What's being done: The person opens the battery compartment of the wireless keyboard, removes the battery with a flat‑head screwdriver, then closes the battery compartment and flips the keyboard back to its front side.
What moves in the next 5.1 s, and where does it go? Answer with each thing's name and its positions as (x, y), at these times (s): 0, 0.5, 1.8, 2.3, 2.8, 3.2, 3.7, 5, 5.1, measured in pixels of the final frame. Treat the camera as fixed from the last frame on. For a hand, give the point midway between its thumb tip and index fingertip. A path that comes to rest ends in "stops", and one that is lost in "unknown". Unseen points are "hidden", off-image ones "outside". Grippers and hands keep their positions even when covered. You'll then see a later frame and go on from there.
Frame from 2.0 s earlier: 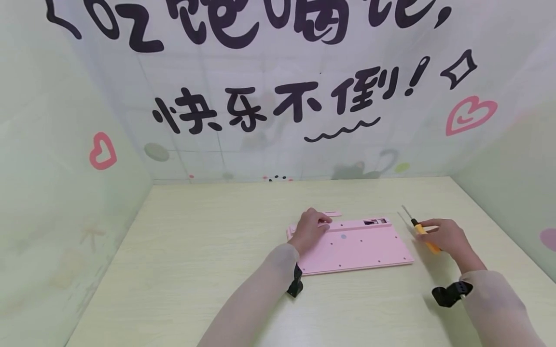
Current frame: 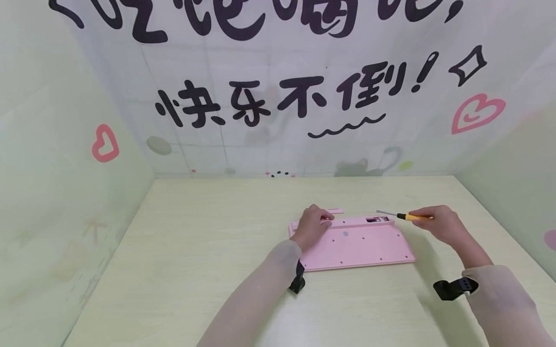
yellow-handled flat-head screwdriver: (406, 217) (407, 219) (404, 210) (394, 207) (399, 207) (406, 211) (404, 210) (409, 219) (410, 220)
right hand: (415, 221) (415, 222) (412, 210) (402, 198) (405, 205) (413, 210) (411, 208) (417, 222) (417, 224)

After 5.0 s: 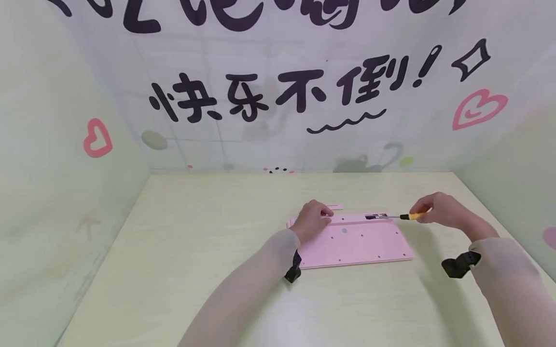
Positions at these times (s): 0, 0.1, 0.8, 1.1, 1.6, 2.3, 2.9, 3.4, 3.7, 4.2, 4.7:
yellow-handled flat-head screwdriver: (409, 217) (410, 218) (410, 226) (413, 226) (419, 228) (425, 235) (425, 238) stops
left hand: (334, 219) (334, 219) (350, 220) (357, 220) (368, 219) (375, 218) stops
right hand: (416, 219) (417, 221) (418, 232) (420, 233) (425, 235) (430, 241) stops

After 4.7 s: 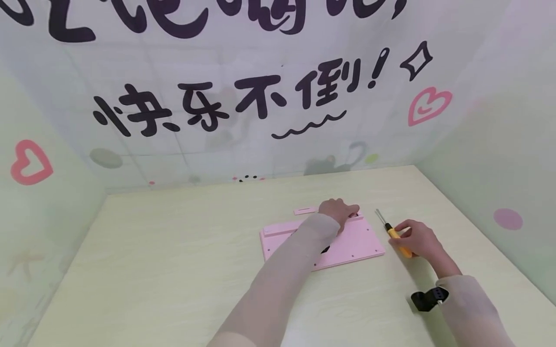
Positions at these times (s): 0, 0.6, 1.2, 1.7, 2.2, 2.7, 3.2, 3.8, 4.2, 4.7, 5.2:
yellow-handled flat-head screwdriver: (394, 234) (394, 234) (394, 234) (399, 246) hidden hidden hidden hidden hidden hidden hidden
small black and silver battery: hidden hidden hidden hidden hidden hidden (348, 215) (349, 215) (348, 213) (347, 210) (337, 206)
left hand: (346, 221) (347, 222) (346, 221) (347, 223) (346, 223) (346, 222) (347, 221) (348, 220) (349, 214) (352, 212) (344, 206)
right hand: (396, 239) (396, 239) (397, 235) (373, 228) (361, 227) stops

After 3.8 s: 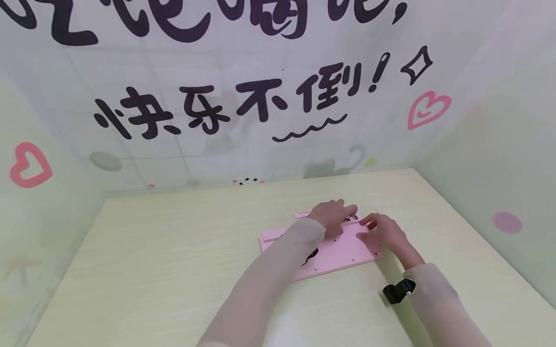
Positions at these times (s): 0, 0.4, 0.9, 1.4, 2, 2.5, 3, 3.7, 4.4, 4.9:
small black and silver battery: (349, 218) (348, 216) (347, 213) (337, 209) (317, 208) (302, 212) (290, 216) (284, 217) stops
left hand: (349, 223) (350, 217) (352, 215) (344, 209) (322, 210) (308, 216) (294, 221) (289, 221) (289, 217) (285, 215)

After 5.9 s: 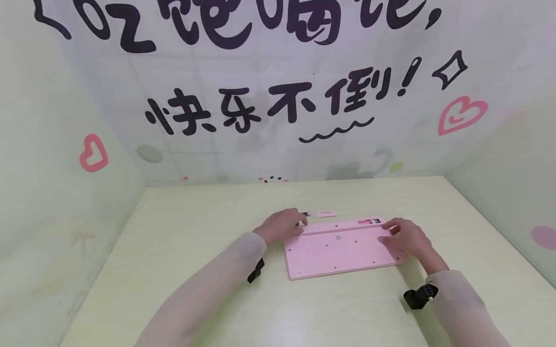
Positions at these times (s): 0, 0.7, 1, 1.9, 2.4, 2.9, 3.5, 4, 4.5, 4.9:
right hand: (384, 236) (385, 236) (385, 232) (346, 207) (331, 210) (327, 212) stops

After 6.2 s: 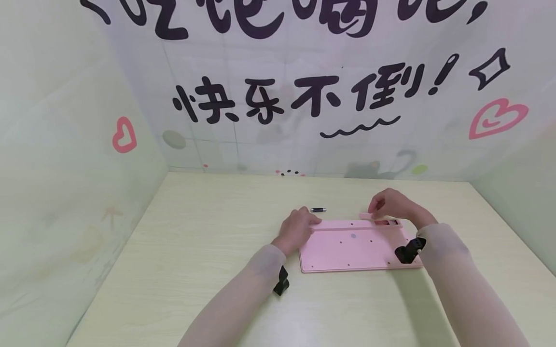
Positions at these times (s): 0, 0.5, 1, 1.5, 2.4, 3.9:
pink battery cover: (367, 216) (379, 220) (384, 221) stops
right hand: (374, 217) (387, 220) stops

